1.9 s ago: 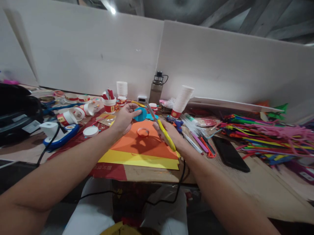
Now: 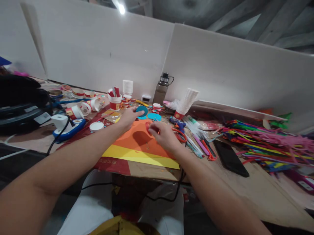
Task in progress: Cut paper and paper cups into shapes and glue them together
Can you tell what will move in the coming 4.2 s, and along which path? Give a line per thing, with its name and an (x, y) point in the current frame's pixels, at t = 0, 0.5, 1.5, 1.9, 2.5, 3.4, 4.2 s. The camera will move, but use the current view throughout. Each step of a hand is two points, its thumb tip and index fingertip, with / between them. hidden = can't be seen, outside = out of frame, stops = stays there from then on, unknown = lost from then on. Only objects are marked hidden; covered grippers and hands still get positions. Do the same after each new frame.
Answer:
blue paper circle: (142, 112) (151, 120) (147, 132) (149, 131) (154, 121) stops
left hand: (145, 112)/(143, 111) (154, 122)/(150, 123) (142, 128)/(137, 132) (145, 127)/(141, 132) (150, 115)/(153, 119) (154, 117)/(157, 117) (152, 114)/(157, 117)
right hand: (147, 129)/(149, 132) (149, 131)/(150, 115) (147, 138)/(148, 136) (150, 137)/(149, 133) (152, 128)/(155, 116) stops

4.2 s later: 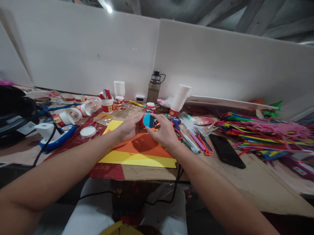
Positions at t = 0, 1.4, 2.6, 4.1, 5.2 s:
blue paper circle: (148, 121) (145, 115) (135, 112) (136, 115) (138, 114)
yellow and red handled scissors: (177, 132) (177, 132) (163, 116) (154, 124) (153, 124)
left hand: (145, 113)/(150, 116) (145, 115)/(139, 115) (140, 108)/(137, 108) (140, 112)/(139, 111) (142, 111)/(140, 112)
right hand: (147, 127)/(149, 115) (154, 118)/(152, 124) (157, 119)/(158, 110) (145, 126)/(146, 121) (145, 126)/(148, 128)

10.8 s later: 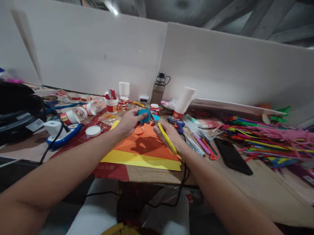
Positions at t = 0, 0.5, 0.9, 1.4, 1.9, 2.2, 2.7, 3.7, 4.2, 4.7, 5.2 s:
yellow and red handled scissors: (159, 126) (160, 126) (160, 126) (159, 126) (159, 127) (160, 126) (165, 123) (159, 123) stops

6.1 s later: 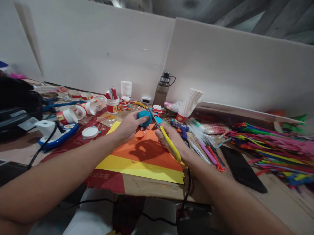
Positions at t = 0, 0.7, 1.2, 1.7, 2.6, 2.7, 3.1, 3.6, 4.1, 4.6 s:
right hand: (154, 131)/(156, 135) (156, 131)/(161, 137) (155, 132)/(160, 138) (155, 133)/(159, 137) (155, 133)/(160, 138) stops

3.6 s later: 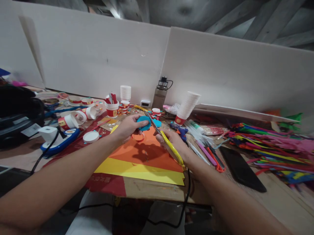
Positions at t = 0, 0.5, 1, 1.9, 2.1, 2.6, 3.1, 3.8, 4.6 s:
blue paper circle: (144, 123) (144, 124) (143, 123) (144, 124) (144, 124) (145, 125) (144, 125) (139, 122) (136, 120)
yellow and red handled scissors: (161, 133) (161, 133) (161, 134) (160, 135) (161, 135) (160, 135) (161, 135) (162, 140) (157, 144)
left hand: (151, 121)/(147, 122) (151, 123)/(148, 123) (150, 121)/(148, 122) (151, 124)/(148, 125) (150, 124)/(147, 124) (151, 124)/(148, 124) (150, 124)/(148, 124) (145, 116)/(142, 121) (142, 118)/(139, 118)
right hand: (154, 136)/(161, 141) (155, 135)/(161, 141) (155, 136)/(161, 141) (155, 137)/(156, 139) (155, 136)/(156, 139) (155, 136)/(157, 140) (155, 137)/(157, 141) (157, 142)/(164, 143) (147, 135)/(146, 131)

